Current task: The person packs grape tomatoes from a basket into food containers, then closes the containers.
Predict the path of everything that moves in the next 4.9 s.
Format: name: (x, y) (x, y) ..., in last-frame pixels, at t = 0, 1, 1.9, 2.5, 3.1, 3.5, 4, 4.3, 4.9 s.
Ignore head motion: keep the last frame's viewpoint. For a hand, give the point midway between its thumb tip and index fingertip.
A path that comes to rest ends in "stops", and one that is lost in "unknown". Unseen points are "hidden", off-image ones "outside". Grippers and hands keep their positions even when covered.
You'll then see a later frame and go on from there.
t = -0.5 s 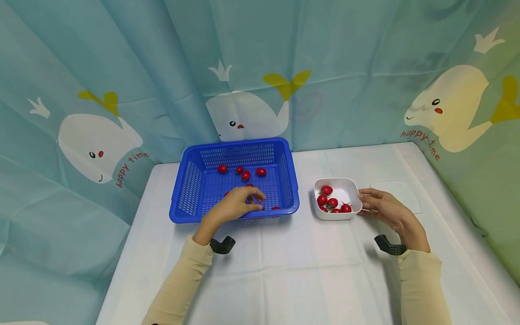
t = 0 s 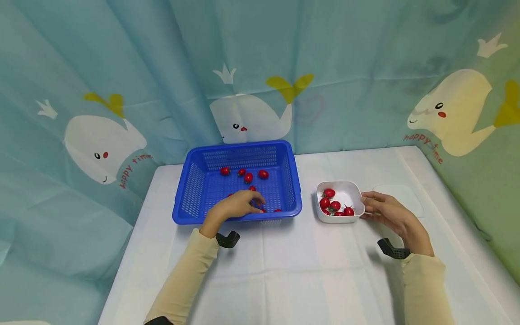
red grape tomato: (262, 211) (263, 210) (270, 194) (285, 189) (318, 198) (340, 201) (345, 200) (346, 202) (345, 207)
left hand: (263, 209) (263, 212) (272, 197) (289, 191) (322, 201) (342, 203) (346, 201) (346, 203) (346, 207)

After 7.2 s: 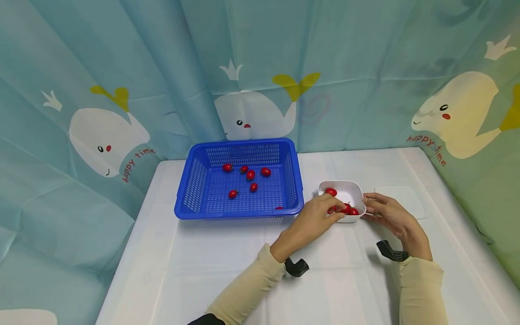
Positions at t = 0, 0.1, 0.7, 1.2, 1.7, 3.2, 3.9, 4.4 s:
red grape tomato: (279, 209) (279, 209) hidden hidden hidden (279, 203) (289, 190) (302, 188)
left hand: (345, 213) (344, 212) (318, 202) (296, 198) (285, 202) (281, 205) (290, 192) (303, 191)

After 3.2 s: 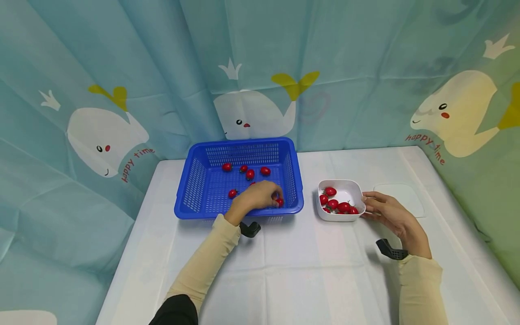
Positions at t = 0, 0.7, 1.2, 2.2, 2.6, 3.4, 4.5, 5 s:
red grape tomato: (279, 202) (289, 189) (302, 188) (342, 197) (350, 199) (348, 204) (352, 204) (350, 196)
left hand: (281, 204) (290, 192) (303, 190) (342, 199) (350, 200) (348, 204) stops

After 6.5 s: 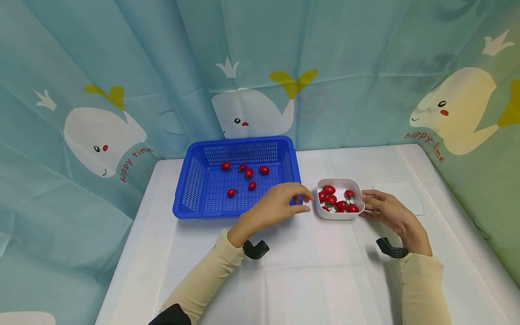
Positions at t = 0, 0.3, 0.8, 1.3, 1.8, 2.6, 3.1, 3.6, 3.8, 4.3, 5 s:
red grape tomato: (242, 167) (242, 167) (242, 167) (242, 167) (242, 167) (244, 169) (244, 168) (247, 162) (247, 160) (257, 162) (288, 174)
left hand: (311, 206) (295, 198) (268, 181) (244, 167) (241, 164) (244, 170) (243, 169) (247, 164) (248, 161) (256, 164) (288, 177)

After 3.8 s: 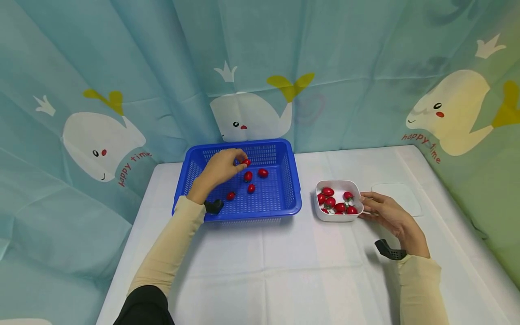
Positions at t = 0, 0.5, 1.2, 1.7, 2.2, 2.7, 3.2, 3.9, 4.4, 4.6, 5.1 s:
red grape tomato: (246, 162) (256, 164) (287, 176) (311, 186) (339, 195) (343, 195) (342, 198) (342, 198) hidden hidden hidden
left hand: (247, 164) (255, 167) (287, 179) (312, 188) (340, 196) (347, 198) (342, 197) stops

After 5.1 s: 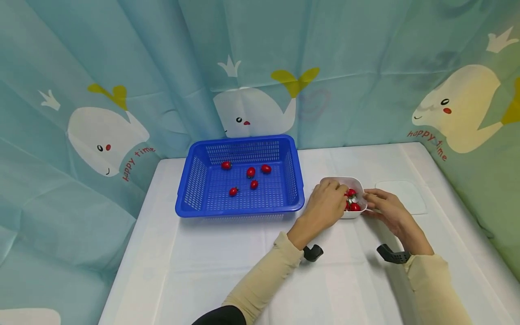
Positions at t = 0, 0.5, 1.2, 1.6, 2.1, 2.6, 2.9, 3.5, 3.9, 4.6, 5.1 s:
red grape tomato: (233, 191) (233, 191) (233, 191) hidden hidden hidden (235, 190) (234, 189) (239, 182) (260, 179) (290, 182)
left hand: (345, 195) (333, 192) (283, 184) (262, 183) (244, 183) (236, 187) (233, 189) (231, 191) (239, 182) (261, 180) (292, 184)

